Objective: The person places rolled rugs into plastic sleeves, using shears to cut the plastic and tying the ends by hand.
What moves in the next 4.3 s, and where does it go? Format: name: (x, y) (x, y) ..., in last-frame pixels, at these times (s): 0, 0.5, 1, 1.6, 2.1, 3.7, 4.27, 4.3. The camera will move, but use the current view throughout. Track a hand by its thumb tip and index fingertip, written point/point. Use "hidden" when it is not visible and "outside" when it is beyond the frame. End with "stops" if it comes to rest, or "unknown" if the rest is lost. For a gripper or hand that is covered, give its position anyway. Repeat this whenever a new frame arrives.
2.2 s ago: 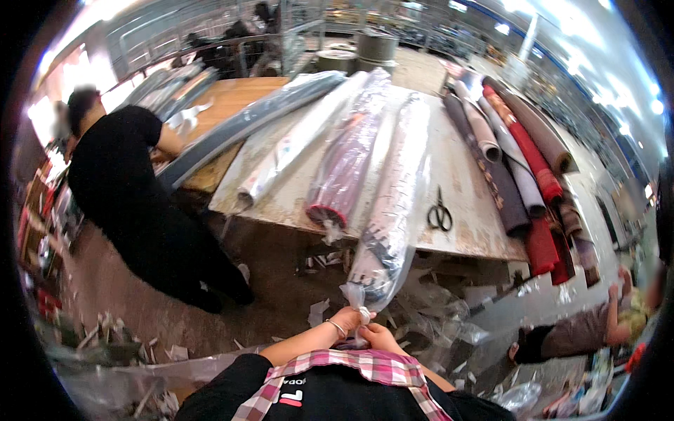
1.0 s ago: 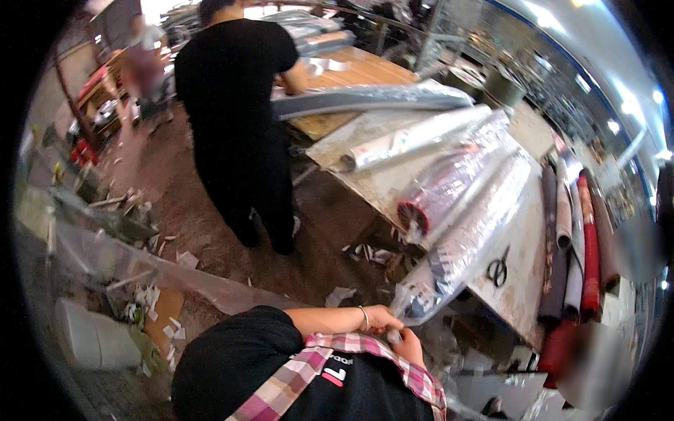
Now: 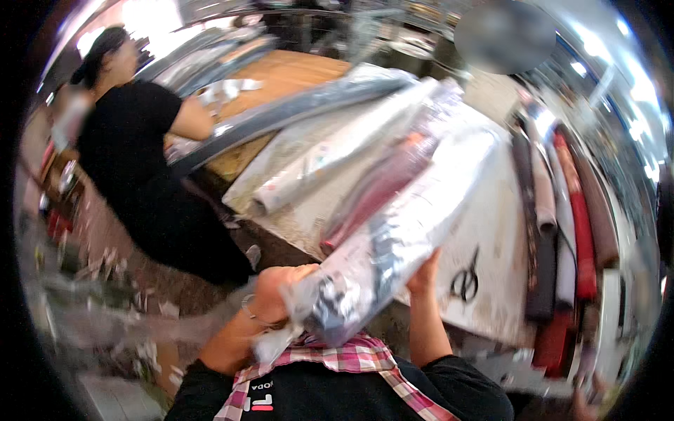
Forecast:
white and dark patterned rolled rug in plastic sleeve: (398, 229) (324, 199) (207, 226) hidden hidden hidden hidden hidden
long clear plastic sleeve tubing: (137, 326) (137, 326) (81, 334) (69, 323) (65, 320) (68, 298) (62, 302) (63, 303)
left hand: (315, 288)/(322, 275) (233, 258)/(231, 247) (139, 335)/(143, 335) (110, 382)/(112, 382) (110, 368)/(111, 369) (76, 316)/(79, 317) (100, 281)/(103, 282) (100, 280)/(103, 281)
right hand: (439, 248)/(413, 242) (457, 132)/(463, 135) (164, 294)/(162, 291) (92, 290)/(91, 290) (72, 314)/(67, 300) (106, 270)/(109, 269) (66, 309)/(69, 309) (70, 312)/(73, 312)

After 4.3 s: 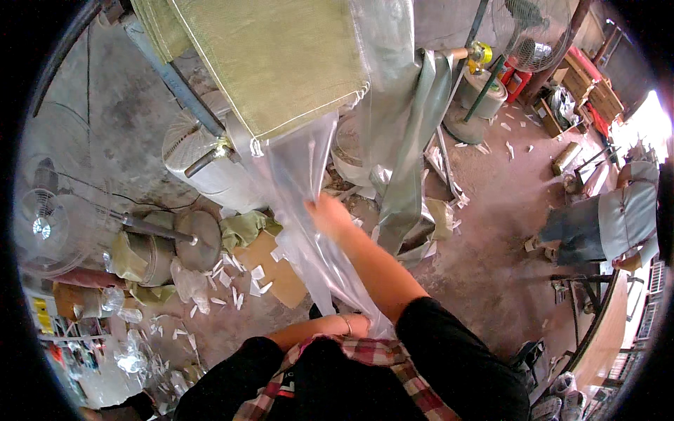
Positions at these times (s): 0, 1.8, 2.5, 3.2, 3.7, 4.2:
long clear plastic sleeve tubing: (311, 216) (325, 211) (323, 209) (308, 219) (325, 214) (330, 212)
left hand: (356, 324)/(358, 321) (305, 206)/(308, 205) (341, 281)/(345, 273) (354, 320)/(353, 318) (337, 252)/(335, 255) (306, 217)/(310, 215)
right hand: (306, 206)/(316, 197) (379, 309)/(386, 308) (373, 291)/(379, 289) (332, 239)/(339, 233) (382, 248)/(382, 248) (369, 288)/(376, 291)

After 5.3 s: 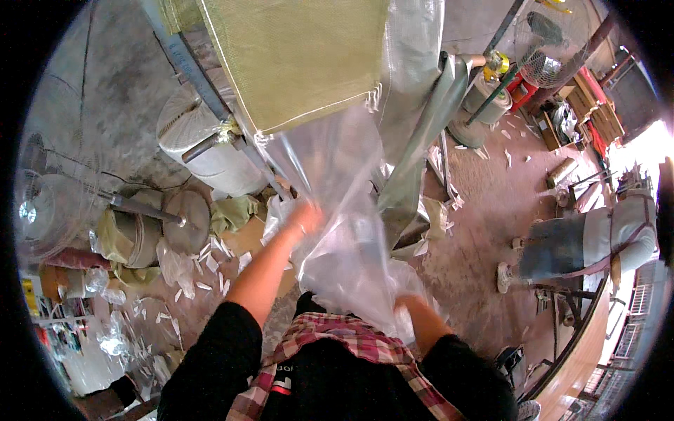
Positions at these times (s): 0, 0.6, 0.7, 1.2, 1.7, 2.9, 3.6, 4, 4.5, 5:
long clear plastic sleeve tubing: (339, 216) (340, 207) (336, 214) (309, 212) (340, 209) (310, 227) (313, 215) (328, 209) (317, 212) (325, 237)
left hand: (313, 206)/(310, 212) (318, 207)/(317, 198) (308, 175)/(307, 165) (337, 319)/(340, 311) (324, 216)/(322, 218) (336, 326)/(335, 324) (325, 281)/(322, 283) (316, 277)/(317, 268) (326, 270)/(323, 270) (284, 168)/(290, 165)
right hand: (377, 283)/(379, 280) (368, 304)/(374, 305) (379, 320)/(384, 319) (319, 208)/(330, 200) (384, 279)/(385, 277) (317, 188)/(320, 185) (346, 178)/(347, 175) (354, 248)/(359, 250) (363, 198)/(365, 192) (367, 308)/(370, 312)

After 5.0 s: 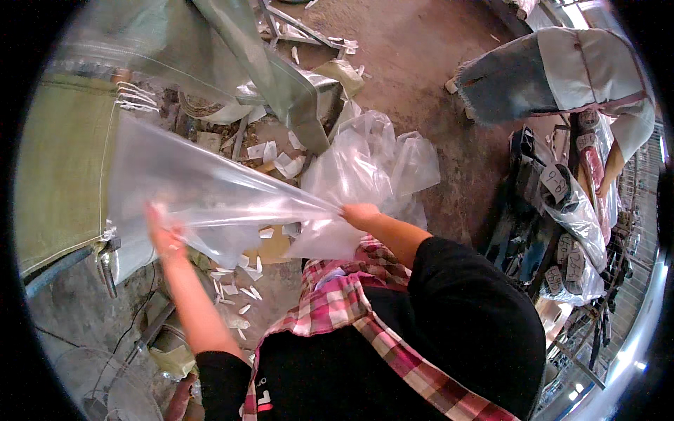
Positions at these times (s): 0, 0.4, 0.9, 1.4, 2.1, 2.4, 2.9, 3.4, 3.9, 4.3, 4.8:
long clear plastic sleeve tubing: (253, 200) (214, 220) (240, 202) (216, 222) (367, 204) (354, 175) (374, 171) (376, 306) (273, 390) outside outside
left hand: (157, 212)/(161, 200) (312, 254)/(308, 245) (147, 213)/(151, 200) (343, 265)/(337, 263) (292, 142)/(294, 138) (256, 86)/(258, 93) (324, 135)/(327, 128) (371, 348)/(371, 347) (351, 392)/(352, 391) (403, 394)/(403, 392) outside
right hand: (344, 217)/(351, 216) (192, 186)/(202, 173) (370, 218)/(371, 211) (231, 226)/(227, 216) (415, 268)/(431, 266) (339, 299)/(343, 297) (331, 305)/(332, 304) (366, 292)/(378, 304) outside outside outside

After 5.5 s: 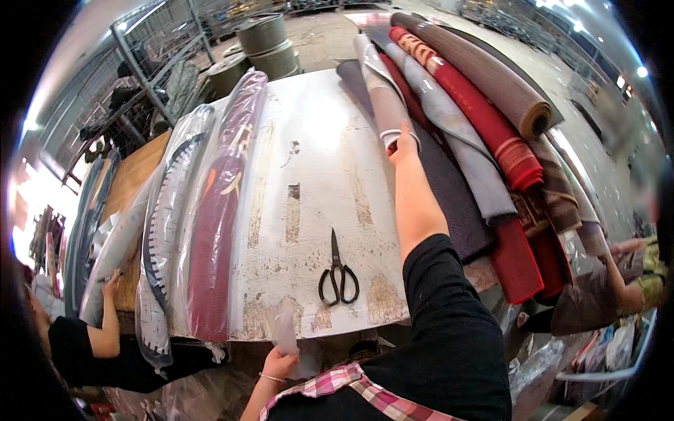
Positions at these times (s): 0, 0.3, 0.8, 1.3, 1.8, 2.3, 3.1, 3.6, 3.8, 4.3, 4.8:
long clear plastic sleeve tubing: (286, 339) (275, 339) (227, 346) (279, 359) (328, 391) (312, 412) (306, 407) (302, 400) (300, 394) (302, 386) (303, 393)
beige striped rolled rug: (381, 89) (322, 100) (259, 266) (259, 280) stops
left hand: (296, 355)/(297, 350) (286, 360)/(286, 354) (255, 369)/(255, 360) (287, 382)/(285, 379) (311, 388)/(313, 385) (304, 405)/(308, 392) (267, 370)/(272, 381) (301, 394)/(297, 384) (268, 386)/(268, 385) (269, 381)/(265, 380) (266, 390)/(264, 388)
right hand: (405, 120)/(396, 129) (291, 127)/(295, 118) (274, 386)/(288, 381) (306, 389)/(310, 384) (339, 398)/(340, 394) outside/(338, 383) (329, 414)/(341, 413) (305, 402)/(317, 394) (321, 384)/(329, 383) (330, 395)/(340, 392) (347, 395)/(349, 394)

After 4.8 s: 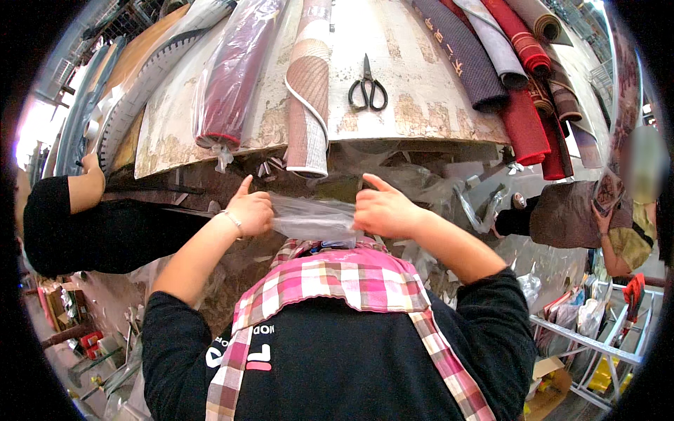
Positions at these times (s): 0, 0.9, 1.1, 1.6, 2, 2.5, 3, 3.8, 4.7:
long clear plastic sleeve tubing: (313, 219) (338, 203) (330, 181) (371, 285) (369, 282) (395, 174) (339, 218) (259, 247) (188, 204)
beige striped rolled rug: (309, 65) (294, 58) (296, 56) (316, 79) (290, 62) (210, 210) (186, 245) (279, 78) (333, 155)
left hand: (267, 222)/(263, 221) (305, 196)/(318, 186) (303, 165)/(307, 160) (329, 149)/(341, 153) (305, 81)/(328, 79) (367, 174)/(370, 160) (284, 199)/(288, 185) (252, 180)/(258, 168) (133, 109)/(132, 107)
right hand: (367, 218)/(368, 217) (364, 171)/(361, 173) (363, 150)/(357, 154) (372, 242)/(372, 234) (386, 266)/(383, 259) (407, 193)/(409, 201) (336, 254)/(341, 261) (291, 247)/(292, 264) (495, 202)/(452, 264)

